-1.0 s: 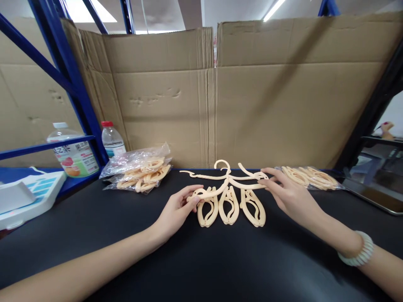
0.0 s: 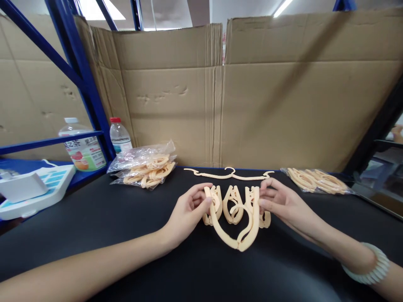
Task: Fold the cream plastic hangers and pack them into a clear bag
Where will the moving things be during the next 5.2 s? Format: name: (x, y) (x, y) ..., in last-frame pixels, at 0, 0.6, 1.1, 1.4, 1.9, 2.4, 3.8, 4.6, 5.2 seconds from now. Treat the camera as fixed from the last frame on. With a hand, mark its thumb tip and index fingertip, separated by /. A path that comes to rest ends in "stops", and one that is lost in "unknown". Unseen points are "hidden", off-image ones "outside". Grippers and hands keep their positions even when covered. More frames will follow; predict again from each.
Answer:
cream folding hanger: (236, 221) (233, 222) (237, 212) (237, 212) (237, 210) (247, 211) (274, 204) (264, 199) hidden
cream folding hanger: (262, 213) (262, 213) (262, 213) (262, 213) (262, 213) (262, 213) (262, 213) (246, 202) (242, 198)
cream folding hanger: (232, 206) (232, 206) (232, 206) (232, 206) (232, 206) (232, 206) (232, 206) (226, 197) (221, 194)
cream folding hanger: (211, 206) (211, 206) (211, 206) (211, 206) (211, 206) (211, 206) (211, 206) (207, 195) (203, 191)
left hand: (215, 197)/(213, 186) (219, 201)/(215, 187) (223, 214)/(226, 204) (224, 220)/(233, 204) (223, 220)/(231, 201) (223, 229)/(236, 205) (223, 240)/(239, 222) (223, 248)/(233, 213) (218, 239)/(229, 208)
right hand: (258, 199)/(261, 192) (254, 224)/(236, 214) (255, 222)/(237, 202) (257, 228)/(237, 205) (259, 230)/(238, 201) (263, 217)/(244, 198) (269, 221)/(260, 192) (248, 232)/(240, 200) unknown

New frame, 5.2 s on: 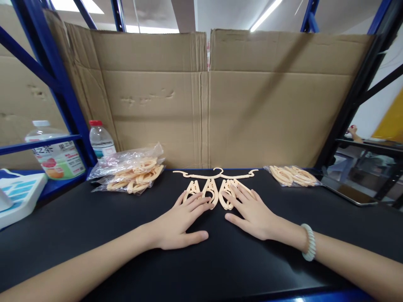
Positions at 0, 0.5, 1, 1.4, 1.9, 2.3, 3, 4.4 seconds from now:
cream folding hanger: (219, 175) (219, 175) (219, 175) (219, 175) (221, 175) (224, 167) (232, 156) (218, 179)
left hand: (207, 236)/(217, 207) (204, 227)/(212, 201) (198, 210)/(205, 195) (197, 211)/(204, 195) (198, 209)/(206, 207) (196, 208)/(204, 209) (188, 188)/(185, 177) (189, 189)/(191, 181)

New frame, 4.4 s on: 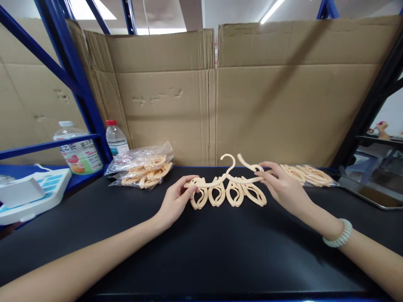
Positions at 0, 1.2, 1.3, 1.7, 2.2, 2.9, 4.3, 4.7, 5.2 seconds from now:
cream folding hanger: (254, 193) (254, 193) (254, 193) (254, 193) (254, 193) (254, 193) (254, 193) (254, 193) (253, 183)
cream folding hanger: (226, 175) (225, 225) (225, 222) (224, 214) (226, 202) (227, 201) (267, 179) (275, 189) (272, 182)
left hand: (197, 185)/(199, 178) (215, 198)/(214, 188) (214, 197)/(212, 187) (212, 197)/(205, 183) (213, 207)/(218, 195) (216, 213)/(222, 194) (212, 214)/(222, 196) (210, 213)/(222, 195) (221, 234)/(224, 203)
right hand: (266, 179)/(255, 175) (240, 198)/(247, 195) (239, 203)/(244, 202) (239, 223)/(223, 211) (239, 220)/(225, 196) (241, 229)/(226, 196) (263, 174)/(258, 181) (266, 190)/(274, 193) (249, 216)/(243, 187)

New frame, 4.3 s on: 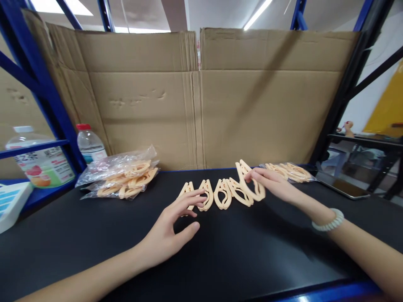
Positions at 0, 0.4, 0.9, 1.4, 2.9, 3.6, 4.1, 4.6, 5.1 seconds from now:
cream folding hanger: (240, 192) (240, 192) (238, 187) (234, 185) (229, 175) stops
cream folding hanger: (251, 181) (260, 190) (256, 185) (254, 185) (245, 176) stops
cream folding hanger: (222, 194) (222, 194) (222, 194) (219, 188) (216, 176) stops
cream folding hanger: (205, 195) (205, 195) (205, 195) (203, 189) (201, 177) stops
cream folding hanger: (186, 194) (186, 194) (186, 194) (186, 190) (187, 179) stops
clear plastic bag: (118, 164) (118, 164) (118, 164) (118, 164) (114, 161) (231, 225) (229, 228) stops
left hand: (198, 221)/(208, 202) (196, 221)/(208, 200) (209, 241)/(211, 208) (210, 228)/(204, 199) (126, 157)/(126, 156) (189, 268)/(202, 272) (218, 239)/(217, 248) (211, 254)/(217, 246) (213, 252)/(219, 248)
right hand: (248, 176)/(244, 183) (253, 191)/(261, 193) (237, 219)/(231, 189) (227, 215)/(222, 192) (226, 185)/(222, 178) (232, 183)/(224, 179) (219, 237)/(210, 202) (219, 218)/(212, 198) (220, 208)/(214, 196)

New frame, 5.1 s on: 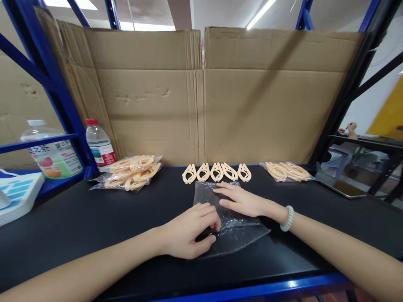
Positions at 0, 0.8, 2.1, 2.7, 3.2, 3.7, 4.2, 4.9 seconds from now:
cream folding hanger: (229, 172) (229, 172) (229, 172) (229, 172) (229, 172) (229, 172) (229, 172) (243, 177)
cream folding hanger: (244, 173) (246, 176) (257, 219) (234, 241) (227, 206) (234, 203) (230, 199) (230, 199)
left hand: (212, 239)/(218, 236) (212, 236)/(221, 237) (218, 248)/(234, 237) (218, 249)/(238, 227) (218, 250)/(236, 221) (218, 250)/(235, 222) stops
right hand: (220, 201)/(214, 191) (258, 177)/(243, 172) (288, 234)/(268, 223) (244, 273)/(226, 245) (229, 230)/(227, 228) (239, 227)/(234, 227) (237, 184)/(230, 182) (252, 177)/(243, 174)

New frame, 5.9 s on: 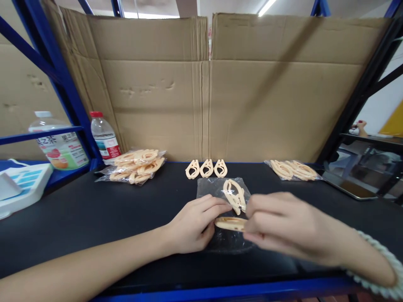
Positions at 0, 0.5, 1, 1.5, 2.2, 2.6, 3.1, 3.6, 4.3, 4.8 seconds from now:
cream folding hanger: (233, 224) (209, 194) (208, 192) stops
cream folding hanger: (220, 169) (220, 169) (220, 169) (220, 169) (234, 170) (248, 156) (237, 216) (232, 191) stops
left hand: (214, 224)/(236, 212) (212, 225)/(237, 210) (212, 225)/(236, 211) (213, 225)/(236, 215) (213, 225)/(235, 216) (214, 220)/(235, 210) (211, 216)/(232, 203) (208, 215)/(233, 206) (208, 217)/(218, 224) (204, 222)/(209, 226)
right hand: (249, 229)/(255, 237) (223, 231)/(215, 221) (220, 240)/(216, 229) (240, 169)/(227, 163) (245, 172)/(241, 173) (259, 149)/(258, 147) (248, 221)/(245, 226) (231, 204)/(230, 205) (233, 170)/(227, 169) (212, 167)/(205, 167)

